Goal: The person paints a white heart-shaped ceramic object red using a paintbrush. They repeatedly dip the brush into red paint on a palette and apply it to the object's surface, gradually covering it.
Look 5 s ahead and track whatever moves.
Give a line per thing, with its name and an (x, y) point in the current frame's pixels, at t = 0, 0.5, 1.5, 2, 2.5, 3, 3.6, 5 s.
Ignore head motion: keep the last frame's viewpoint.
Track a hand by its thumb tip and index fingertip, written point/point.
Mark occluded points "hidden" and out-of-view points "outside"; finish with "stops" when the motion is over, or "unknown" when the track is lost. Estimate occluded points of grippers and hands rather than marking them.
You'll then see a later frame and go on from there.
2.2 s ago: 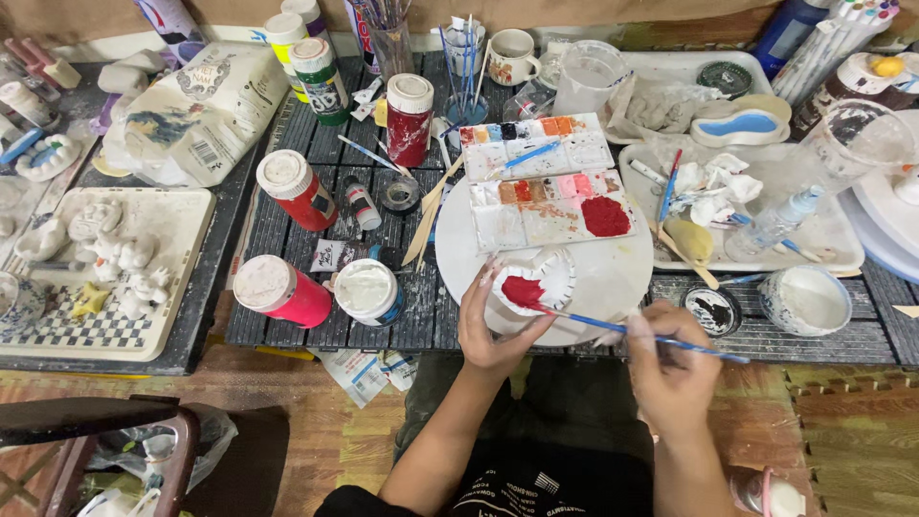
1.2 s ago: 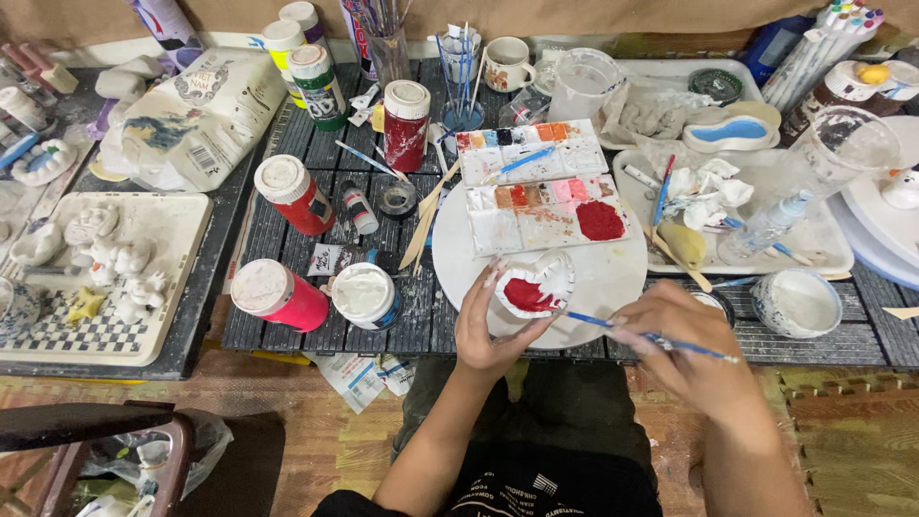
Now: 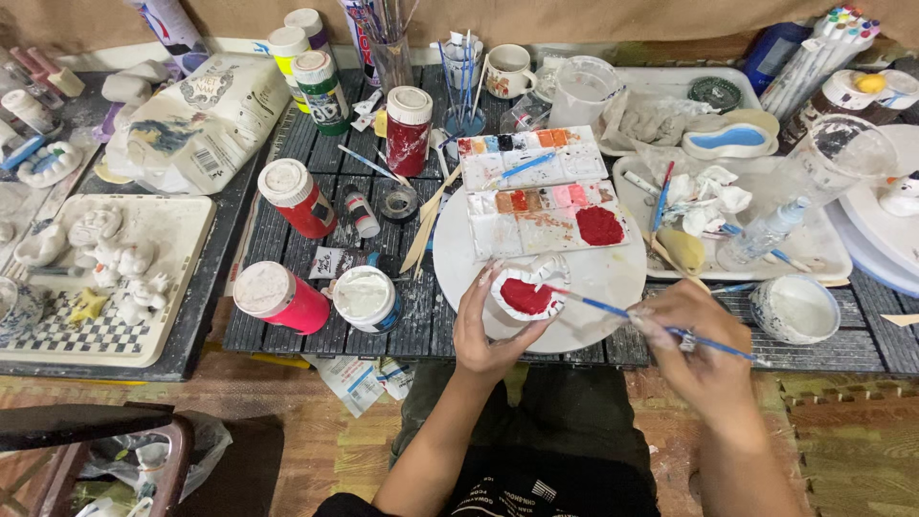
blue-handled paintbrush: (646, 322) (625, 335) (646, 336) (634, 344) (641, 341) (643, 343) (637, 363) (649, 323)
left hand: (547, 312)/(488, 278) (546, 313)/(485, 279) (547, 314)/(484, 285) (545, 315)/(488, 285) (545, 313)/(491, 283) (550, 315)/(498, 276) (552, 311)/(494, 271) (561, 316)/(499, 263)
right hand: (638, 322)/(645, 320) (614, 326)/(626, 329) (635, 325)/(642, 335) (624, 334)/(634, 339) (617, 339)/(628, 332) (619, 342)/(627, 337) (605, 348)/(619, 350) (633, 317)/(644, 316)

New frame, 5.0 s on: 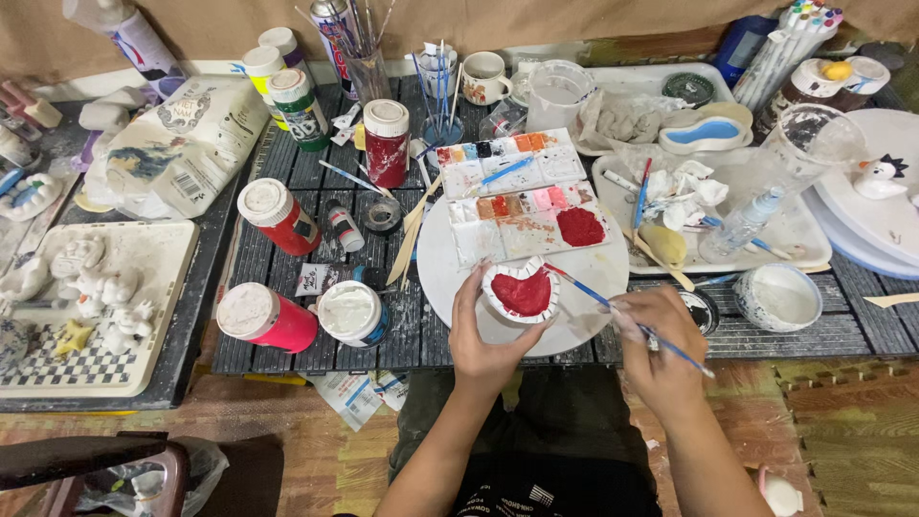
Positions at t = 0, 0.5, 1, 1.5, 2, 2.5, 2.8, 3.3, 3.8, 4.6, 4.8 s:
blue-handled paintbrush: (629, 320) (609, 350) (598, 363) (620, 364) (660, 330) (632, 346) (614, 341) (642, 334) (619, 342) (623, 346) (650, 340)
right hand: (613, 315)/(622, 313) (589, 352)/(598, 347) (581, 361)/(591, 353) (602, 358)/(608, 354) (640, 321)/(647, 327) (619, 336)/(626, 341) (612, 333)/(617, 337) (624, 324)/(631, 330) (616, 333)/(624, 341) (616, 339)/(623, 341) (631, 333)/(636, 335)

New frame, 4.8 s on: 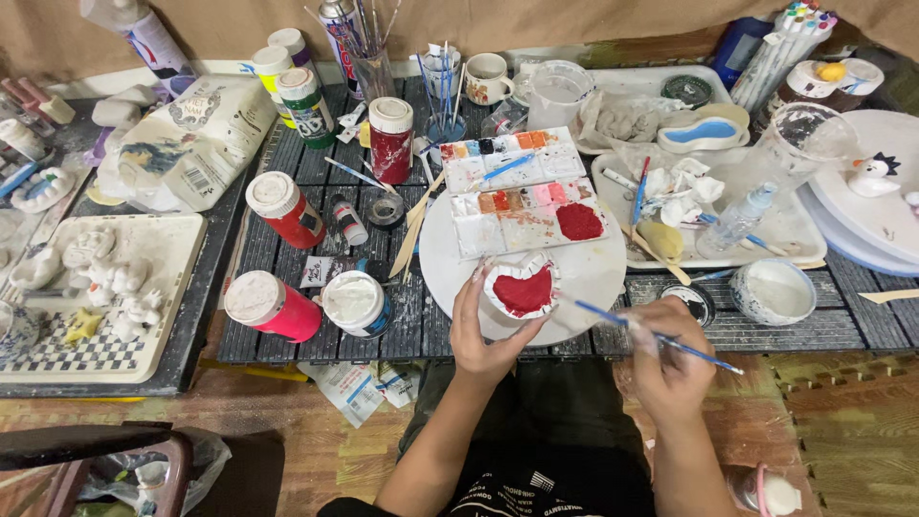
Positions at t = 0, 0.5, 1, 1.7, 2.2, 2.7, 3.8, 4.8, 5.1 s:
blue-handled paintbrush: (646, 332) (635, 330) (612, 333) (611, 304) (622, 286) (595, 327) (604, 327) (563, 328) (587, 336)
left hand: (540, 310)/(478, 273) (540, 309)/(480, 271) (540, 313)/(487, 263) (540, 318)/(488, 250) (541, 319)/(483, 249) (544, 314)/(482, 250) (522, 324)/(471, 258) (523, 338)/(474, 263) (525, 337)/(474, 263)
right hand: (627, 325)/(632, 327) (615, 323)/(619, 316) (614, 348)/(596, 324) (615, 311)/(600, 295) (608, 293)/(607, 282) (582, 322)/(587, 316) (591, 314)/(597, 319) (554, 328)/(558, 325) (570, 330)/(574, 331)

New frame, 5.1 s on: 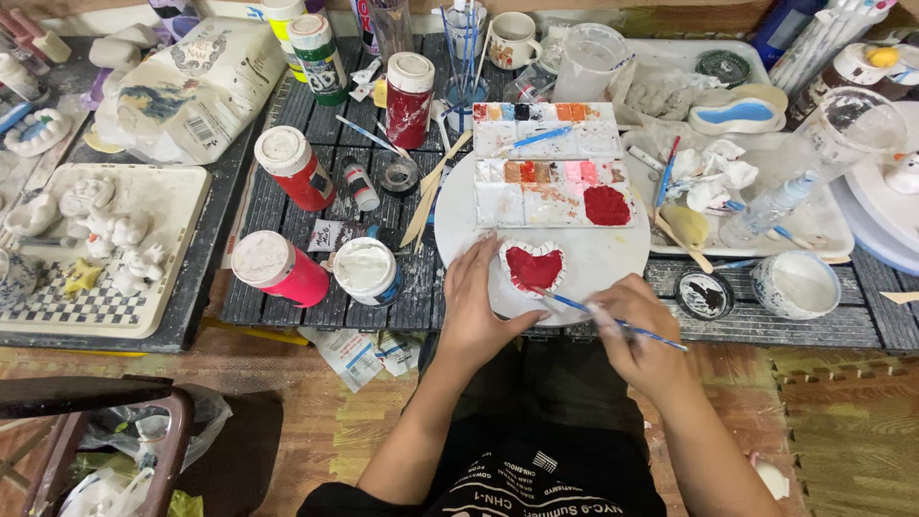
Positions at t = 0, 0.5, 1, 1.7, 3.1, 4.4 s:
blue-handled paintbrush: (609, 319) (704, 256) (671, 221) (644, 311) (607, 349) (631, 337)
left hand: (541, 316)/(493, 237) (539, 315)/(489, 236) (500, 290)/(485, 238) (502, 263)/(501, 239) stops
right hand: (592, 312)/(595, 314) (717, 250)/(721, 265) (655, 209)/(661, 225) (651, 291)/(652, 312) (594, 335)/(607, 343) (613, 323)/(627, 328)

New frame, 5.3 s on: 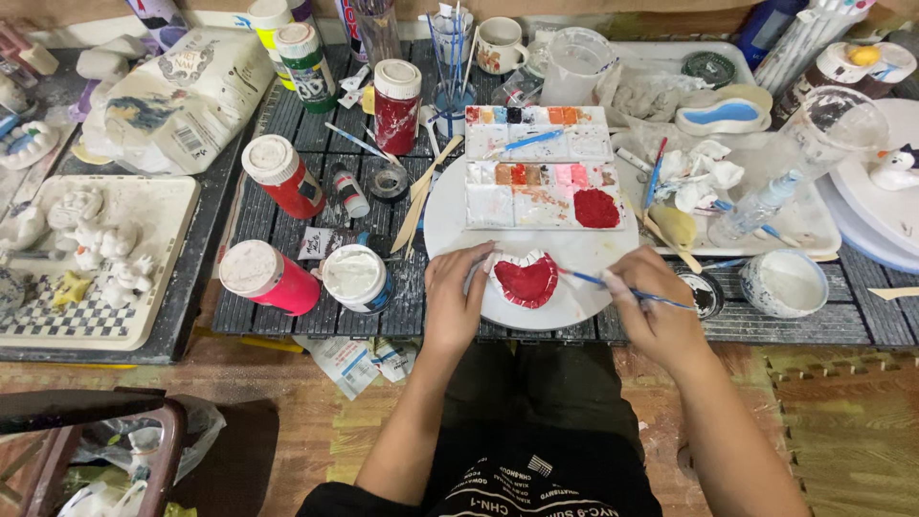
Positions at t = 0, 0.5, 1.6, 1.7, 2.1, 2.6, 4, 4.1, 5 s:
blue-handled paintbrush: (626, 290) (617, 282) (614, 248) (618, 244) (614, 246) (618, 255) (569, 256) (589, 253) (695, 222)
left hand: (487, 267)/(491, 248) (487, 268)/(491, 247) (484, 266)/(490, 246) (484, 266)/(490, 246) (483, 266)/(490, 246) (482, 267)/(490, 246) (474, 271)/(475, 237) stops
right hand: (611, 278)/(618, 286) (605, 275)/(611, 280) (614, 241)/(617, 255) (619, 234)/(624, 250) (606, 232)/(612, 252) (618, 241)/(622, 254) (560, 245)/(572, 260) (564, 241)/(576, 258) (694, 204)/(684, 217)

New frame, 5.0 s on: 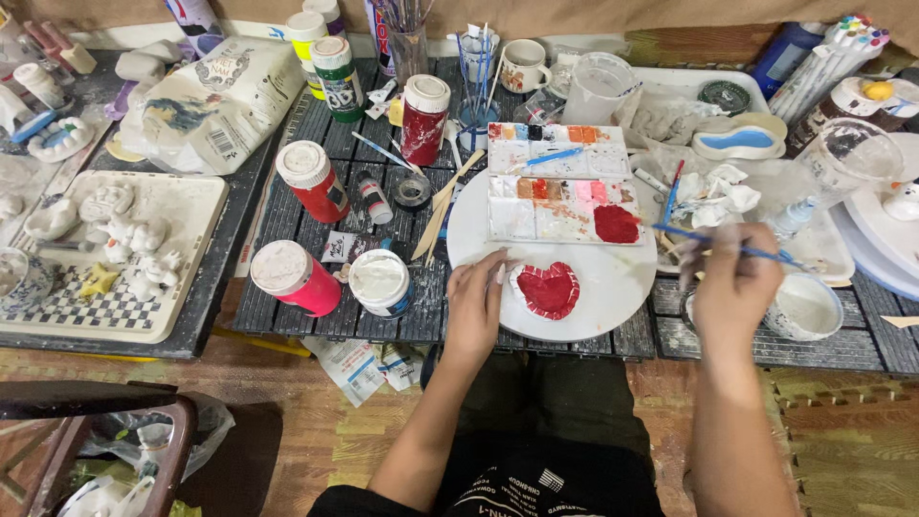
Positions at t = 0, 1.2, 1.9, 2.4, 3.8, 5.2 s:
blue-handled paintbrush: (721, 244) (670, 235) (584, 266) (586, 272) (578, 285) (578, 274)
left hand: (498, 277)/(502, 254) (486, 295)/(494, 246) (476, 287)/(462, 228) (474, 285)/(463, 227) (473, 286)/(465, 227) (475, 285)/(471, 230)
right hand: (720, 226)/(710, 239) (665, 222)/(666, 236) (574, 260)/(575, 262) (569, 268)/(572, 270) (555, 280)/(564, 282) (575, 254)/(586, 279)

